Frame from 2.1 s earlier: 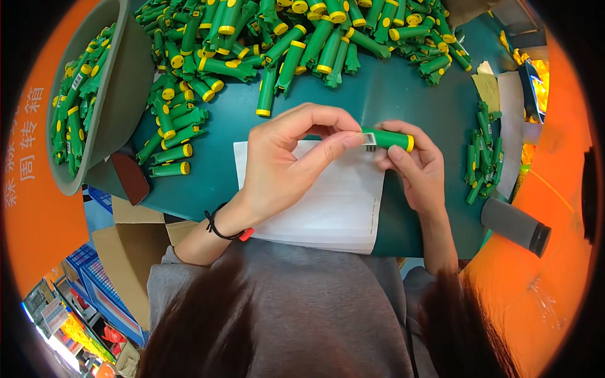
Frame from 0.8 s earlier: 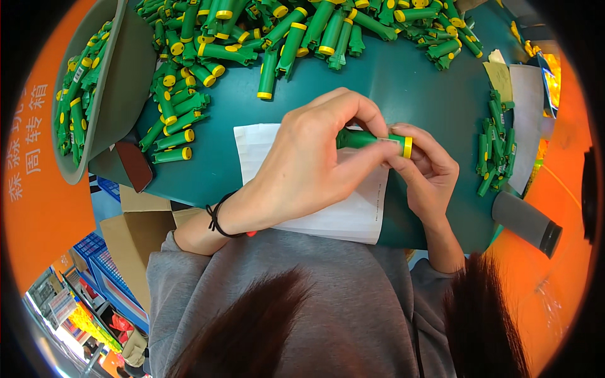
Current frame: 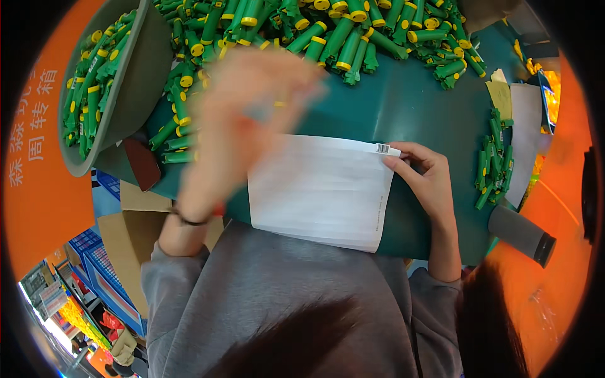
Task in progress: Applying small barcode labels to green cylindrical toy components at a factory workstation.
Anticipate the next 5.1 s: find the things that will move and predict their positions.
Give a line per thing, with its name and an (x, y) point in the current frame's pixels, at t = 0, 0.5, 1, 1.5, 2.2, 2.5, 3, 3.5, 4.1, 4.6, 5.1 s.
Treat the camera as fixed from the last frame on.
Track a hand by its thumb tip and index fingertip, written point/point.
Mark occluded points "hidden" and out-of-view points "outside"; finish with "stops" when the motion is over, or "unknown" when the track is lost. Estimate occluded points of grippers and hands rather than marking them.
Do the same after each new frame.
white barcode label sheet: (320, 192) (335, 198) (337, 210) (337, 210) (337, 210) (337, 210) (337, 210) (337, 210) (337, 210) (313, 190) (334, 197)
green toy cylinder with yellow cap: hidden hidden hidden (400, 136) (388, 159) (387, 160) (387, 161) (393, 165) (345, 124) hidden hidden
small barcode label: (382, 148) (374, 140) (366, 132) (404, 151) (403, 163) (402, 163) (400, 165) (399, 166) hidden hidden hidden
left hand: (278, 75)/(282, 58) (371, 154)/(374, 146) (359, 131)/(360, 122) (389, 147)/(389, 137) (392, 159)/(393, 151) (393, 158)/(392, 150) (402, 153)/(392, 153) (402, 157)/(394, 170) (329, 133)/(329, 119) (251, 147)/(241, 141) (289, 152)/(283, 116)
right hand: (387, 164)/(388, 150) (381, 165)/(382, 151) (460, 79)/(459, 62) (416, 156)/(426, 132) (402, 179)/(413, 153) (400, 179)/(411, 153) (402, 179)/(414, 150) (422, 173)/(422, 124) (457, 161)/(432, 127) (390, 164)/(393, 146) (403, 175)/(409, 159)

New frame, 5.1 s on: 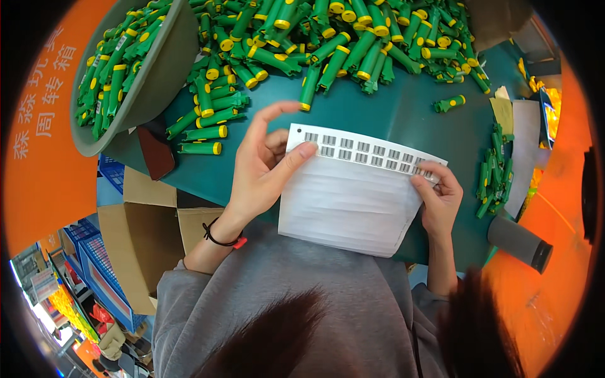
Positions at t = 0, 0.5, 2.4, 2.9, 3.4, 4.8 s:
left hand: (312, 148)/(308, 115) (313, 157)/(318, 126) (318, 157)/(323, 141) (317, 146)/(331, 128) (326, 155)/(334, 138) (333, 156)/(339, 136)
right hand: (411, 179)/(418, 165) (413, 177)/(418, 160) (366, 163)/(363, 146) (362, 157)/(357, 139) (358, 161)/(355, 142) (353, 159)/(351, 142)

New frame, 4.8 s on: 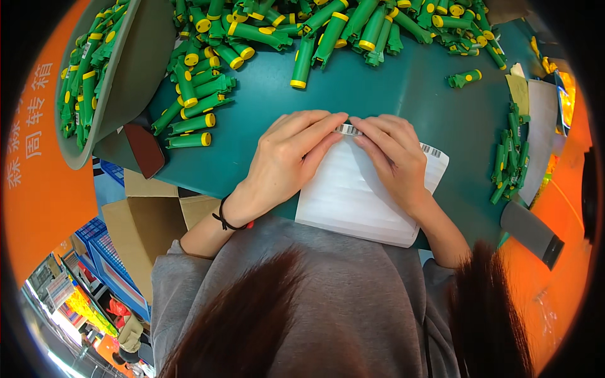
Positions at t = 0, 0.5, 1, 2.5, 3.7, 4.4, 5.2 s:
white barcode label sheet: (361, 187) (360, 185) (360, 185) (370, 196) (370, 196) (370, 196) (358, 188)
green toy cylinder with yellow cap: (464, 78) (464, 78) (464, 78) (389, 149) (392, 144) (384, 148) hidden
small barcode label: hidden hidden hidden (328, 112) (409, 148) (401, 151) hidden
left hand: (336, 138)/(342, 116) (337, 132)/(343, 110) (322, 133)/(337, 116) (316, 114)/(312, 105) (392, 145)/(390, 135) (397, 137)/(393, 146) (335, 137)/(345, 123)
right hand: (359, 140)/(356, 121) (365, 140)/(357, 124) (364, 135)/(359, 117) (411, 132)/(396, 118) (398, 164)/(406, 129) (397, 167)/(403, 133) (393, 141)/(395, 138)

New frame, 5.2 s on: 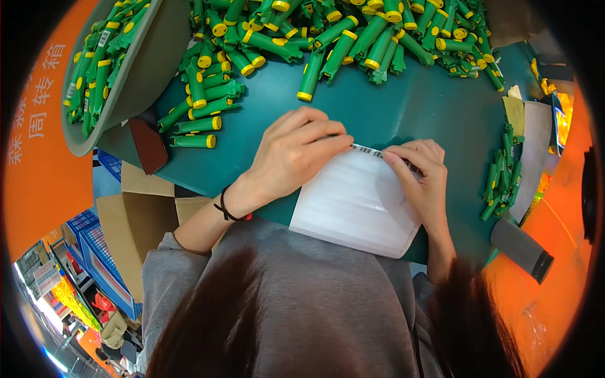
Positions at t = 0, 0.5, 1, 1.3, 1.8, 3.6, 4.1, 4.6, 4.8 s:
white barcode label sheet: (354, 200) (354, 199) (355, 201) (358, 197) (371, 212) stops
small barcode label: hidden hidden hidden hidden (335, 129) (418, 172) stops
left hand: (335, 150)/(346, 138) (337, 149)/(346, 138) (342, 150)/(351, 140) (342, 150)/(351, 139) (327, 130)/(326, 115) (409, 167)/(406, 161) stops
right hand: (390, 157)/(392, 155) (390, 156)/(391, 154) (389, 157)/(389, 155) (390, 155)/(390, 153) (457, 62)/(454, 42) (402, 188)/(423, 153) stops

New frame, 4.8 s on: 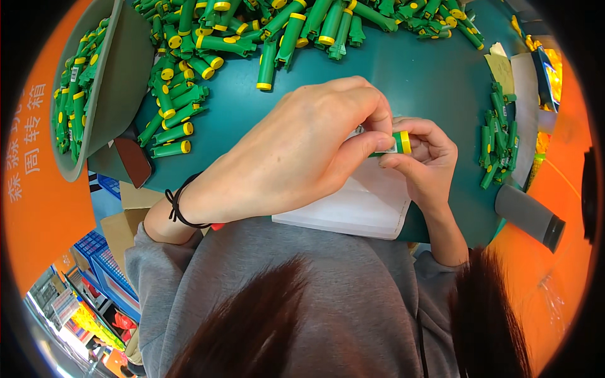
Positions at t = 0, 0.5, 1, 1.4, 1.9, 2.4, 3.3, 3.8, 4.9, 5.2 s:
white barcode label sheet: (348, 193) (348, 193) (348, 193) (336, 176) (332, 182) (332, 181) (341, 187) stops
green toy cylinder with yellow cap: (378, 143) (378, 142) (375, 145) (89, 60) (71, 145) stops
green toy cylinder with yellow cap: hidden hidden hidden hidden hidden hidden hidden (371, 69) (364, 136) (363, 137)
small barcode label: (390, 145) (390, 144) (203, 76) (88, 70) (76, 107) (70, 140) stops
small barcode label: (333, 125) (333, 125) (333, 125) (333, 125) hidden hidden (326, 127) (301, 65) (387, 140) (385, 140)
left hand: (375, 140)/(371, 134) (375, 139)/(371, 133) (389, 133)/(380, 145) (54, 87)/(107, 45) (320, 137)/(325, 124) (318, 135)/(318, 126) (315, 131)/(312, 121) (321, 127)/(287, 67) (372, 138)/(372, 129) (369, 139)/(368, 130)
right hand: (377, 163)/(392, 123) (376, 165)/(391, 125) (380, 167)/(395, 129) (366, 139)/(374, 114) (367, 134)/(368, 130) (360, 132)/(363, 128) (367, 105)/(366, 96) (387, 57)/(387, 31) (382, 157)/(388, 122) (381, 158)/(387, 121)

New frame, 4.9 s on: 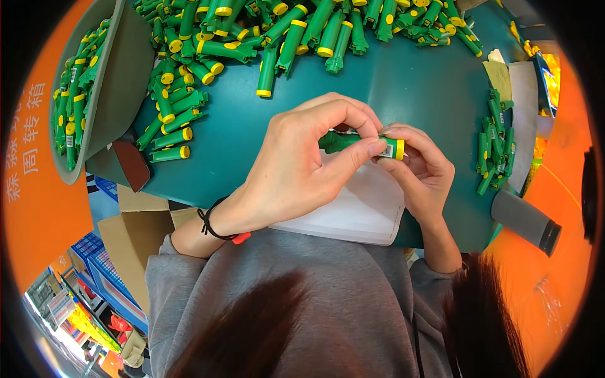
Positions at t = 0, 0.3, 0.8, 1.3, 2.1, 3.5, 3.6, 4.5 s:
white barcode label sheet: (348, 198) (348, 198) (348, 198) (348, 198) (334, 188) (334, 184) stops
green toy cylinder with yellow cap: (363, 145) (362, 146) (360, 148) (346, 137) hidden hidden hidden hidden
small barcode label: (386, 149) (384, 149) (380, 148) (361, 139) hidden hidden hidden hidden
small barcode label: hidden hidden hidden hidden hidden (328, 132) (328, 127) (316, 104)
left hand: (371, 147)/(371, 138) (368, 148)/(367, 138) (368, 148)/(368, 139) (357, 126)/(345, 145) (329, 147)/(336, 132) (318, 135)/(315, 126) (315, 133)/(312, 123) (309, 116)/(299, 100)
right hand: (380, 165)/(386, 131) (379, 165)/(386, 130) (379, 167)/(383, 132) (364, 155)/(370, 116) (370, 144)/(369, 141) (379, 119)/(378, 104) (390, 102)/(389, 83) (427, 93)/(430, 77)

